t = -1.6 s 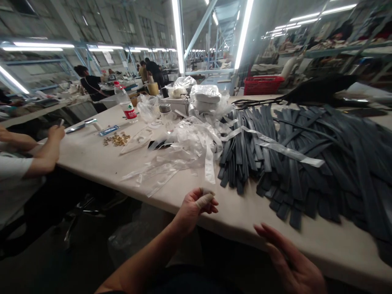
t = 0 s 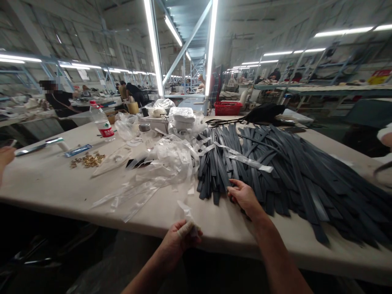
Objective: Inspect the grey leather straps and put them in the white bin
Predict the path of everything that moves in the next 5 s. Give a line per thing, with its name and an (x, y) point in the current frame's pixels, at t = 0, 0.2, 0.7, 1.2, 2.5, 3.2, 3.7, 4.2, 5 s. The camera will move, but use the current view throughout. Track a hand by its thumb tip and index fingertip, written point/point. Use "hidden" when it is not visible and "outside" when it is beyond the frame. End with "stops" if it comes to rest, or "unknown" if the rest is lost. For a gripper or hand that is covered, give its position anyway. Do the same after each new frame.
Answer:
grey leather strap: (228, 167) (228, 171) (223, 168) (253, 200) (252, 205) (237, 254) (235, 245) (233, 237) (235, 254)
clear plastic sleeve: (189, 200) (188, 201) (187, 201) (194, 199) (206, 197) (204, 186) (211, 204) (190, 193) (188, 199)
left hand: (193, 220)/(196, 230) (194, 221)/(197, 230) (194, 223)/(196, 230) (200, 215)/(201, 220) (227, 224)/(228, 229) (225, 208)/(231, 213) (229, 221)/(230, 222) (203, 209)/(205, 209) (196, 202)/(198, 205)
right hand: (227, 185)/(227, 180) (232, 189)/(230, 188) (224, 186)/(228, 198) (307, 249)/(313, 249) (268, 226)/(266, 214) unknown

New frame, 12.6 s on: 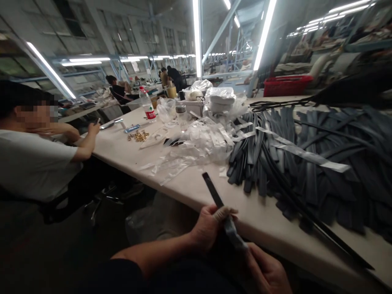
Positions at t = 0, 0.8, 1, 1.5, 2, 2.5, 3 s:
grey leather strap: (238, 242) (245, 238) (244, 241) (244, 245) (254, 244) (287, 288) hidden
clear plastic sleeve: (234, 237) (238, 228) (237, 228) (235, 232) (244, 228) (270, 253) hidden
left hand: (233, 211)/(237, 216) (234, 214)/(240, 215) (228, 206)/(233, 202) (227, 208)/(227, 209) (226, 184)/(226, 186) (235, 182)/(237, 186) unknown
right hand: (242, 253)/(232, 249) (241, 237)/(237, 246) (241, 238)/(237, 246) (240, 256)/(237, 246) (264, 277)/(258, 271) outside unknown

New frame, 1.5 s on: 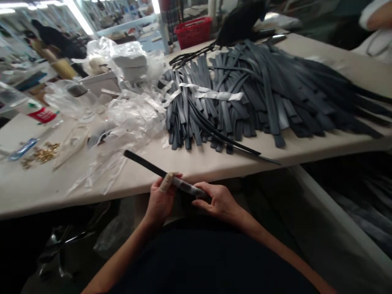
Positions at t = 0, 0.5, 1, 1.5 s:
grey leather strap: (196, 192) (201, 186) (226, 199) hidden
clear plastic sleeve: (187, 187) (191, 180) (211, 185) hidden
left hand: (171, 175)/(174, 174) (161, 154)/(164, 156) (170, 146)/(174, 149) outside
right hand: (197, 201)/(194, 195) (213, 202)/(211, 201) (260, 239)/(254, 228) unknown

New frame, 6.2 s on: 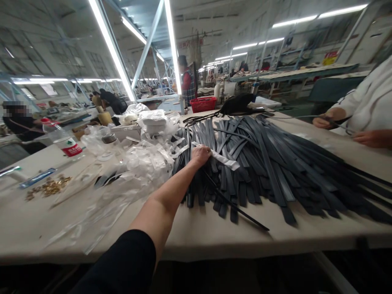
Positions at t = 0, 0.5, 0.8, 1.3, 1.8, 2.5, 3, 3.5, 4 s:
grey leather strap: hidden (245, 288) (200, 276) (204, 262) (211, 250) (231, 293) outside outside outside
clear plastic sleeve: (222, 159) (212, 167) (210, 186) (207, 194) (209, 192) (202, 202) (206, 196) (202, 197) (204, 190)
left hand: (212, 153)/(211, 154) (182, 192)/(178, 197) (175, 244)/(170, 248) (184, 261)/(190, 259) (201, 271)/(203, 274) (204, 237)/(207, 241) (209, 250)/(216, 255) (210, 255)/(218, 256) (201, 245)/(207, 246)

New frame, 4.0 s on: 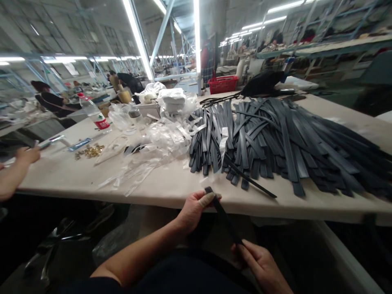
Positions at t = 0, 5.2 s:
grey leather strap: (236, 238) (247, 284)
clear plastic sleeve: (219, 162) (230, 272)
left hand: (217, 196)/(220, 199) (227, 190)/(234, 194)
right hand: (235, 241)/(231, 253) (318, 282)/(297, 266)

